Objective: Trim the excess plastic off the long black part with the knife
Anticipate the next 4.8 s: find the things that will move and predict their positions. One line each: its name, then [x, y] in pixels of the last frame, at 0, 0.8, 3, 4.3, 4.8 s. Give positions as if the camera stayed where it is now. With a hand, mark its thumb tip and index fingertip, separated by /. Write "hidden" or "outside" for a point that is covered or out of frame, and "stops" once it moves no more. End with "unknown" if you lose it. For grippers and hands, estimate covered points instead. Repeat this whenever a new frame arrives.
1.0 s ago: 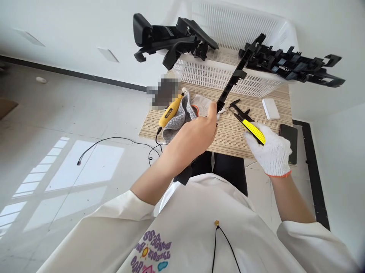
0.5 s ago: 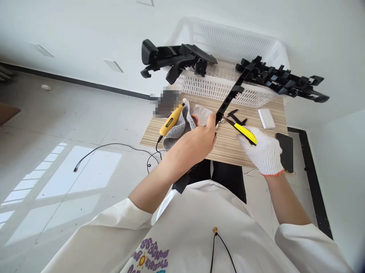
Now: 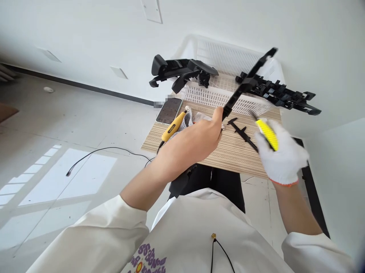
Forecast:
long black plastic part: [226, 111] [229, 115] hidden [208, 114] [208, 112]
yellow utility knife: [265, 132] [257, 142] [282, 140] [230, 138] [226, 138]
left hand: [210, 131]/[214, 123] [212, 140]/[218, 127] unknown
right hand: [259, 131]/[269, 121] [253, 145]/[257, 133] [272, 145]/[282, 130] [227, 143]/[229, 148] [222, 138]/[226, 147]

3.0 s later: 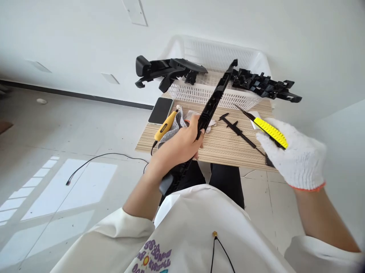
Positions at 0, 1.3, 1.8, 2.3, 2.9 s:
long black plastic part: hidden [197, 111] [197, 108] [197, 108] [207, 118]
yellow utility knife: [266, 128] [222, 133] [219, 134] [225, 135] [213, 129]
right hand: [258, 134]/[266, 119] [219, 138]/[222, 143] [214, 134]/[219, 143] [221, 136]/[227, 145] [216, 138]/[213, 128]

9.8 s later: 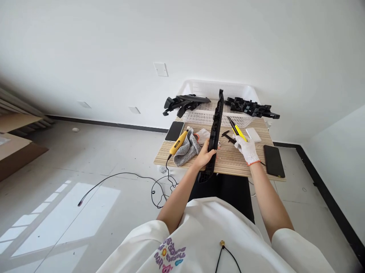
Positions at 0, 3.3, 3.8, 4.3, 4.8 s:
long black plastic part: [216, 133] [216, 149] [215, 150] [215, 151] [216, 154]
yellow utility knife: [238, 130] [235, 131] [233, 133] [230, 135] [230, 135]
left hand: [218, 150]/[215, 139] [219, 123]/[220, 129] [221, 117]/[217, 120] [219, 118]/[218, 120] [220, 125]/[220, 122]
right hand: [232, 140]/[232, 142] [239, 131]/[239, 137] unknown

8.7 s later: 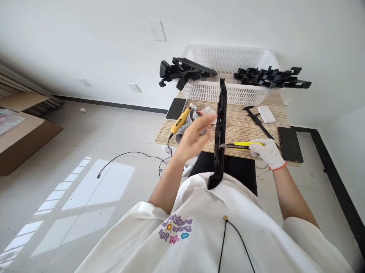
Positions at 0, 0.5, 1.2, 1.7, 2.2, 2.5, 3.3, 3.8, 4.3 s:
long black plastic part: [221, 130] [220, 126] [217, 124] [218, 124] [218, 124] [218, 123] [214, 118] [213, 117] [213, 124]
yellow utility knife: hidden [239, 147] [242, 139] [237, 134] [237, 135] [239, 132] [243, 150] [239, 147] [234, 149]
left hand: [216, 141]/[218, 123] [225, 132]/[224, 120] [223, 134]/[222, 126] [225, 145]/[224, 130] [225, 146]/[223, 131] [224, 149]/[222, 130] [225, 162]/[219, 155] [225, 166]/[221, 161] [225, 175]/[221, 169]

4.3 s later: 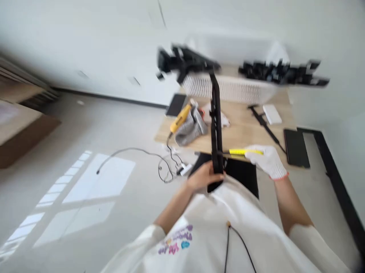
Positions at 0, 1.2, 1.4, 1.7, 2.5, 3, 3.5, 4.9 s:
long black plastic part: [216, 125] [215, 106] [222, 101] [224, 92] [223, 89] [223, 87] [226, 86] [223, 88]
yellow utility knife: [238, 152] [249, 145] [253, 141] [249, 140] [248, 137] [245, 142] [240, 146] [251, 140]
left hand: [228, 179]/[223, 172] [212, 153]/[214, 141] [218, 144]/[219, 135] [223, 147]/[219, 128] [225, 141]/[226, 127] [226, 143]/[223, 127] [227, 144]/[226, 129] [223, 123]/[218, 128]
right hand: [246, 155]/[246, 153] [254, 148]/[254, 146] [255, 148]/[256, 144] [249, 148]/[250, 143] [246, 145]/[247, 143] [244, 148]/[245, 144] [244, 147]/[244, 143] [253, 143]/[254, 142]

